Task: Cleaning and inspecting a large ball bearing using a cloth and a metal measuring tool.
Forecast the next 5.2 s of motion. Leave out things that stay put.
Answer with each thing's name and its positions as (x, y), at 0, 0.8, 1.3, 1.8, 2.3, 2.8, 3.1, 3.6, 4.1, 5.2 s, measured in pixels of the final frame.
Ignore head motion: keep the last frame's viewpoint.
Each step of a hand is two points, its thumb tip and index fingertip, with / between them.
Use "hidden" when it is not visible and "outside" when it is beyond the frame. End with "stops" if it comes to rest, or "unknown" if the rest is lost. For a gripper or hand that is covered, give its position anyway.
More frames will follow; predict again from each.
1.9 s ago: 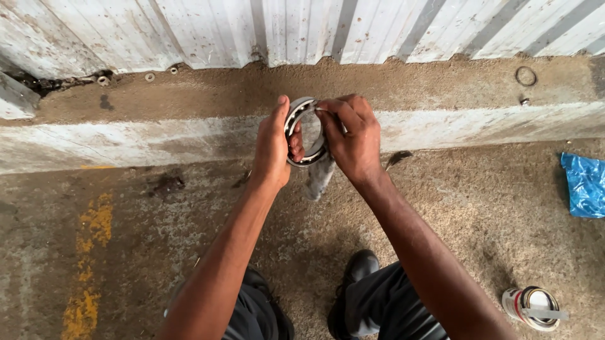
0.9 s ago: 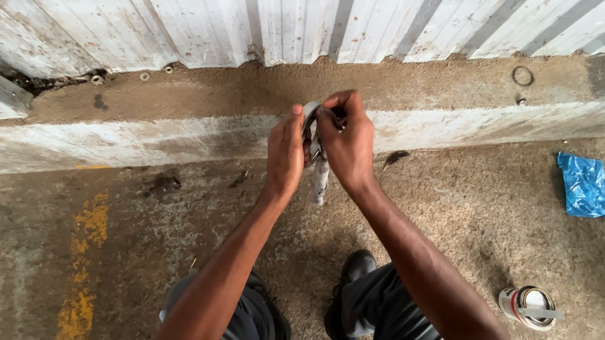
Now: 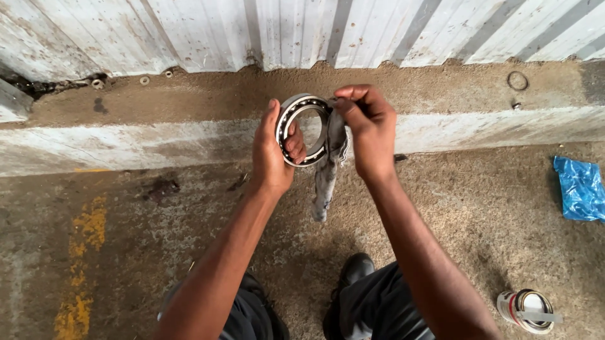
large steel ball bearing: (304, 130) (309, 132) (310, 130) (312, 127) (308, 131) (307, 136) (309, 137) (301, 131) (328, 138) (305, 139)
stained grey cloth rag: (329, 162) (320, 173) (316, 169) (324, 163) (321, 170) (318, 181) (325, 176) (327, 154) (322, 182) (324, 176)
left hand: (270, 104)/(287, 133) (289, 111)/(303, 140) (290, 109)/(305, 135) (291, 111)/(304, 138) (286, 111)/(303, 138) (287, 110)/(302, 133) (287, 110)/(301, 135) (267, 103)/(286, 131) (292, 121)/(313, 138) (280, 110)/(294, 136)
right hand: (343, 103)/(340, 96) (331, 109)/(332, 107) (330, 108)/(332, 102) (336, 106)/(338, 103) (331, 106)/(331, 105) (322, 108)/(324, 109) (323, 112)/(323, 110) (341, 111)/(342, 105) (358, 117)/(345, 111) (322, 116)/(322, 112)

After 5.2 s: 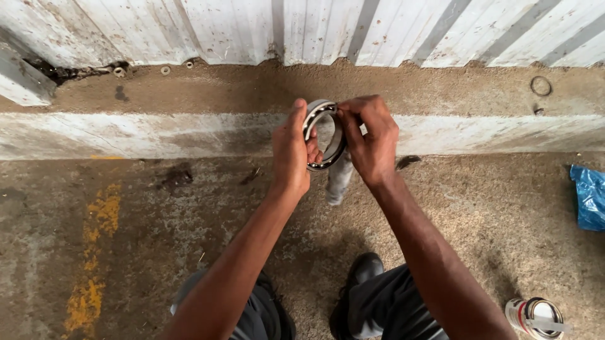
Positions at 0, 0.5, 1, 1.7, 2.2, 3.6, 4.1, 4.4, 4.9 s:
large steel ball bearing: (323, 135) (321, 136) (306, 121) (288, 107) (298, 103) (276, 95) (283, 100) (323, 123) (328, 133)
stained grey cloth rag: (339, 174) (333, 184) (314, 176) (348, 154) (309, 181) (316, 133) (342, 136) (357, 177) (336, 156)
left hand: (300, 105)/(312, 132) (299, 106)/(312, 136) (276, 100)/(294, 121) (235, 97)/(265, 122) (251, 94)/(282, 119) (292, 94)/(287, 94) (298, 106)/(295, 96) (302, 102)/(304, 123) (311, 107)/(340, 125)
right hand: (341, 114)/(341, 109) (333, 118)/(333, 112) (325, 138)/(326, 124) (370, 114)/(359, 105) (314, 147)/(312, 141) (348, 132)/(340, 117) (392, 97)/(394, 104) (361, 104)/(344, 112) (352, 120)/(345, 116)

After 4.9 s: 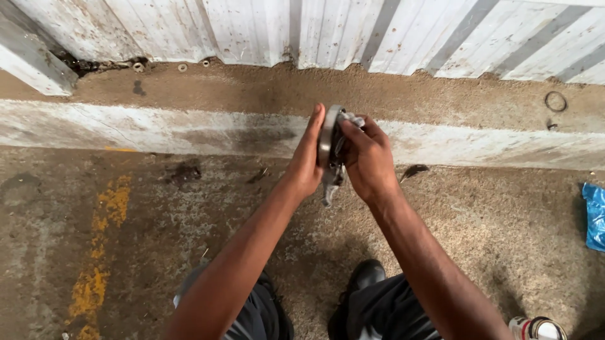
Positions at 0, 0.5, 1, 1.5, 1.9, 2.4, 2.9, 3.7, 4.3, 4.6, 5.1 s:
large steel ball bearing: (331, 138) (335, 136) (341, 135) (337, 146) (335, 148) (334, 151) (339, 150) (334, 146) (333, 138) (336, 141) (336, 142)
stained grey cloth rag: (338, 161) (368, 164) (357, 148) (358, 195) (355, 183) (346, 203) (350, 190) (354, 177) (357, 179) (357, 188) (352, 191)
left hand: (316, 111)/(344, 130) (302, 108)/(346, 109) (311, 109)/(349, 113) (318, 114)/(341, 129) (323, 117)/(338, 133) (316, 121)/(330, 146) (320, 121)/(331, 147) (310, 114)/(330, 136) (302, 108)/(315, 140) (313, 114)/(328, 140) (317, 115)/(332, 135)
right hand: (356, 126)/(349, 122) (378, 107)/(365, 109) (349, 120)/(354, 110) (356, 116)/(358, 112) (344, 123)/(349, 125) (343, 123)/(345, 121) (346, 122)/(349, 119) (366, 113)/(368, 105) (365, 112)/(364, 104) (352, 118)/(351, 115) (343, 118)/(349, 115)

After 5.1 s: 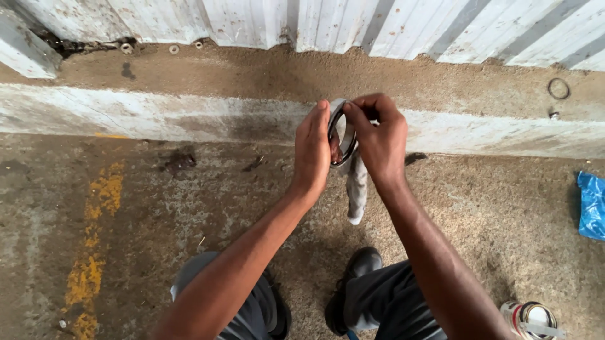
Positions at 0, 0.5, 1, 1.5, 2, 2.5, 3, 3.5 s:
large steel ball bearing: (341, 133) (342, 128) (341, 132) (341, 142) (331, 139) (333, 144) (330, 140) (336, 140)
stained grey cloth rag: (356, 184) (369, 179) (407, 176) (412, 161) (403, 189) (381, 226) (385, 114) (354, 206)
right hand: (349, 109)/(354, 105) (356, 114)/(356, 115) (345, 125)/(344, 125) (350, 116)/(353, 117) (339, 123)/(339, 123) (340, 125)/(340, 122) (330, 131)/(334, 129) (349, 117)/(348, 118)

